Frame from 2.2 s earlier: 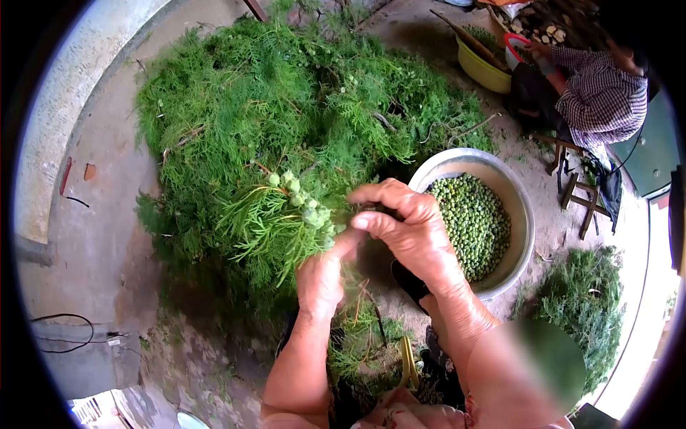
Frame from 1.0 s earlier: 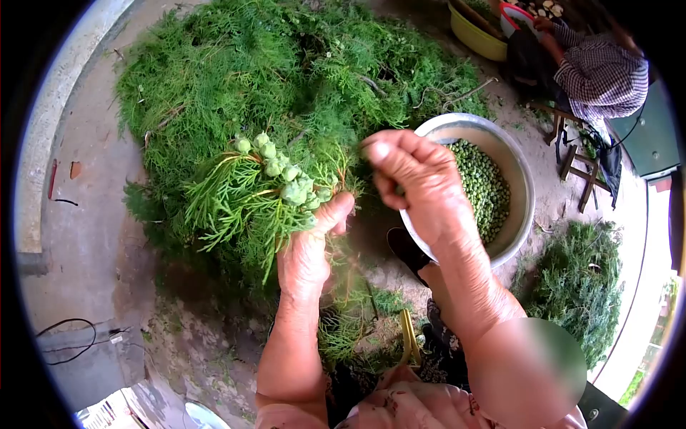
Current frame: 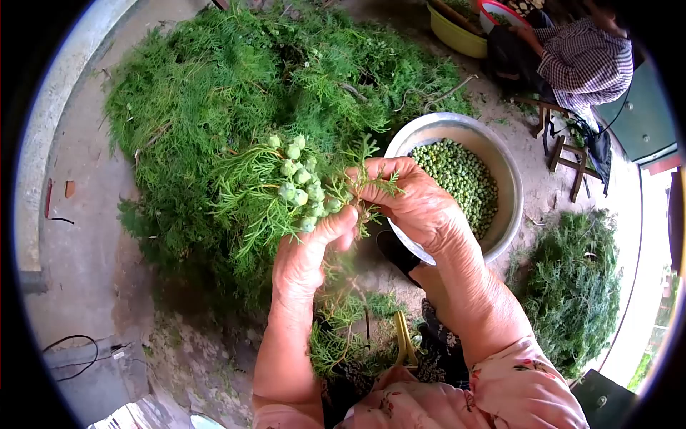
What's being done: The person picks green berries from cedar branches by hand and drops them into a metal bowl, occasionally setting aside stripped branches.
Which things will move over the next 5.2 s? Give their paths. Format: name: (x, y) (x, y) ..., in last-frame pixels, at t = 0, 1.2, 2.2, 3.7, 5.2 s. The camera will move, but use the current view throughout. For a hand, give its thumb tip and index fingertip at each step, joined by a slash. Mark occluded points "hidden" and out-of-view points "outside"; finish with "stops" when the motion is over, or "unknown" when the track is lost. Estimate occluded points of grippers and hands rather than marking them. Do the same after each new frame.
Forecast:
cedar branch with green berries: (295, 198) (280, 199) (272, 197) (277, 169) (277, 176)
left hand: (352, 206)/(345, 210) (344, 199)/(342, 198) (335, 215)/(319, 154) (314, 189)/(312, 186) (310, 203)/(307, 193)
right hand: (352, 179)/(343, 182) (380, 154)/(368, 162) (360, 183)/(358, 176) (340, 208)/(340, 189) (315, 192)/(313, 180)

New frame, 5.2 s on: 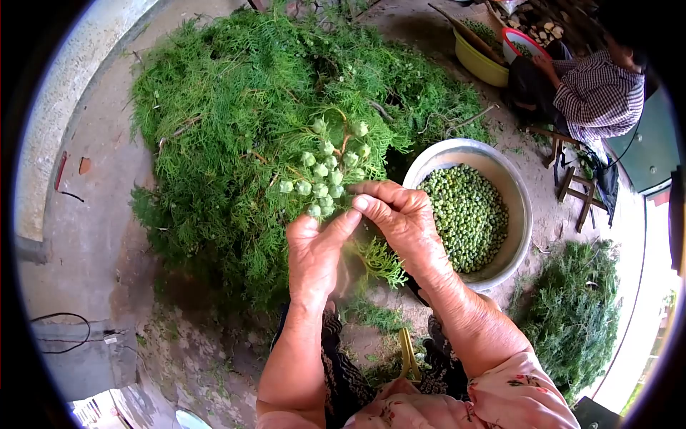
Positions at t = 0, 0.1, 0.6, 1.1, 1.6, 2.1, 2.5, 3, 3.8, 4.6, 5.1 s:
cedar branch with green berries: (327, 182) (328, 181) (317, 181) (343, 180) (350, 183) (332, 184) (350, 190) (355, 193) (343, 194) (318, 186) (341, 194)
left hand: (356, 211)/(354, 201) (354, 212)/(353, 206) (334, 202)/(328, 212) (350, 210)/(347, 216) (354, 206)/(355, 209) (340, 211)/(334, 212) (360, 222)/(353, 204) (362, 226)/(357, 212) (340, 222)/(333, 219) (346, 216)/(328, 208) (360, 231)/(347, 215)
right hand: (359, 202)/(355, 191) (360, 200)/(355, 192) (383, 188)/(375, 182) (375, 185)/(375, 183) (393, 182)/(388, 193) (407, 174)/(398, 182) (377, 184)/(384, 164) (401, 181)/(391, 179) (413, 172)/(409, 176) (371, 204)/(366, 199) (389, 182)/(388, 180)

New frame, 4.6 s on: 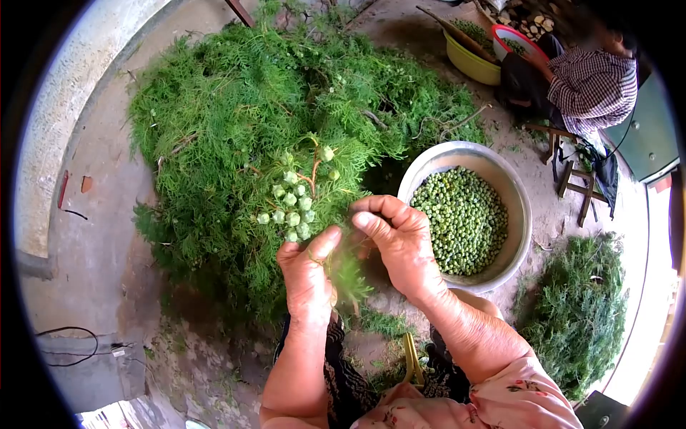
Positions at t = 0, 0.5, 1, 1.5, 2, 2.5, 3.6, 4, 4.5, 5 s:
cedar branch with green berries: (305, 202) (329, 208) (341, 210) (338, 212) (345, 213) (346, 214) (377, 220) (361, 220) stops
left hand: (334, 230)/(317, 222) (349, 243)/(335, 228) (359, 249)/(348, 229) (356, 251)/(339, 234) (359, 253)/(340, 243) (356, 249)/(344, 246) (385, 254)/(383, 242) (370, 251)/(367, 245) (369, 251)/(366, 239) (371, 254)/(368, 248)
right hand: (357, 216)/(353, 212) (374, 194)/(373, 192) (373, 190)/(382, 200) (419, 165)/(415, 169) (384, 187)/(387, 164) (466, 160)/(459, 158) (419, 171)/(410, 176) (399, 191)/(394, 173) (431, 158)/(419, 154) (382, 215)/(370, 193)

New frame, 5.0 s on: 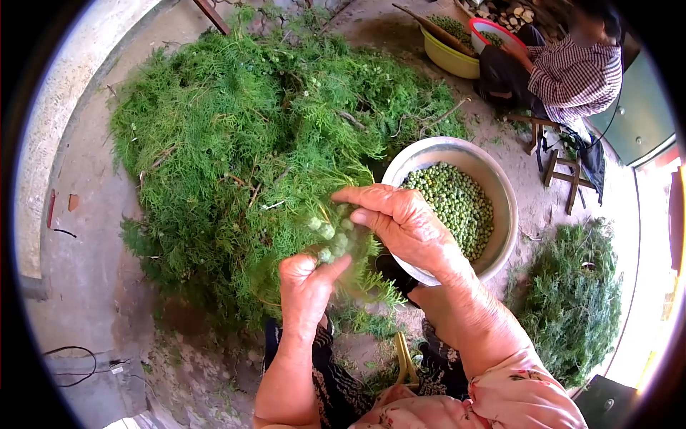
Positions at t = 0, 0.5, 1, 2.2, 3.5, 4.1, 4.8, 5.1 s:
cedar branch with green berries: (332, 227) (330, 230) (329, 234) (308, 220) (305, 222) (315, 224) (328, 228) (338, 229)
left hand: (347, 259)/(344, 253) (344, 260)/(340, 248) (340, 261)/(338, 253) (330, 250)/(318, 241) (323, 243)/(321, 240) (332, 249)/(328, 241) (342, 258)/(336, 245) (349, 264)/(344, 254)
right hand: (354, 219)/(340, 198) (400, 162)/(387, 166) (358, 227)/(343, 211) (346, 208)/(344, 211) (361, 194)/(354, 203) (357, 193)/(351, 196) (410, 174)/(407, 171) (467, 170)/(467, 151)

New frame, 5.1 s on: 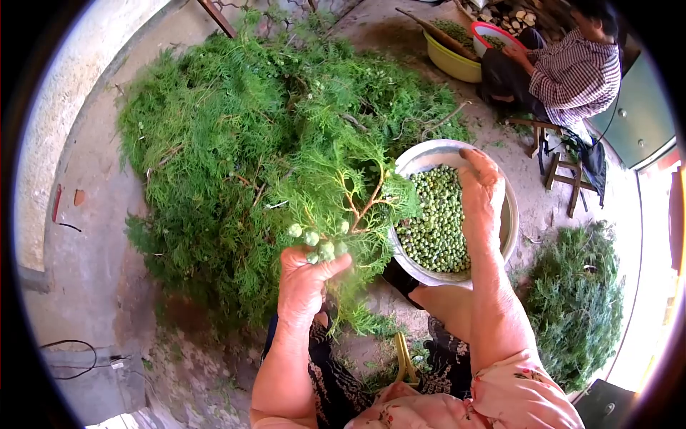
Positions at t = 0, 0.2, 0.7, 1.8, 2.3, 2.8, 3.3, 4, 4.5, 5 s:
cedar branch with green berries: (337, 223) (345, 221) (351, 222) (351, 237) (339, 231) (338, 233) (333, 228) stops
left hand: (347, 257)/(342, 247) (355, 253)/(349, 243) (362, 250)/(358, 239) (367, 264)/(368, 260) (352, 254)/(349, 258) (357, 256)/(351, 255) (349, 246)/(346, 249) (339, 242)/(339, 241) (345, 244)/(345, 243) (341, 240)/(339, 241)
right hand: (463, 169)/(464, 150) (420, 195)/(414, 177) (368, 229)/(364, 211) (354, 216)/(358, 196) (354, 220)/(359, 203) (353, 212)/(357, 207) (347, 232)/(350, 214) (354, 228)/(349, 219) (351, 225)/(349, 218) (448, 173)/(439, 158)

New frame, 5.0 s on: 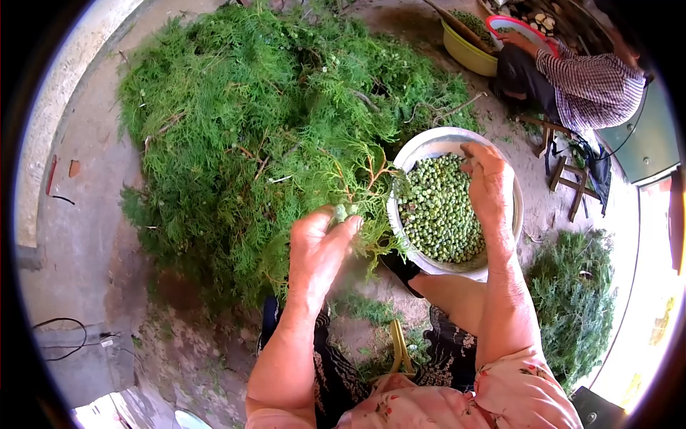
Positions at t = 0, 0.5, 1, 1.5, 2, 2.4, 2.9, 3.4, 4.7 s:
cedar branch with green berries: (345, 202) (353, 207) (346, 199) (344, 199) (341, 197) (337, 197) (329, 196) (333, 200) (268, 180)
left hand: (356, 220)/(354, 220) (363, 222)/(363, 224) (357, 220)/(358, 214) (345, 216)/(349, 216) (339, 218)/(343, 216) (336, 227)/(335, 234) (326, 222)/(328, 227) (342, 220)/(343, 217) (245, 204)/(251, 223)
right hand: (470, 160)/(462, 144) (361, 217)/(362, 200) (377, 207)/(376, 196) (362, 220)/(359, 214) (343, 223)/(353, 210) (360, 218)/(360, 218) (393, 180)/(385, 183) (355, 222)/(352, 205) (380, 190)/(373, 180)

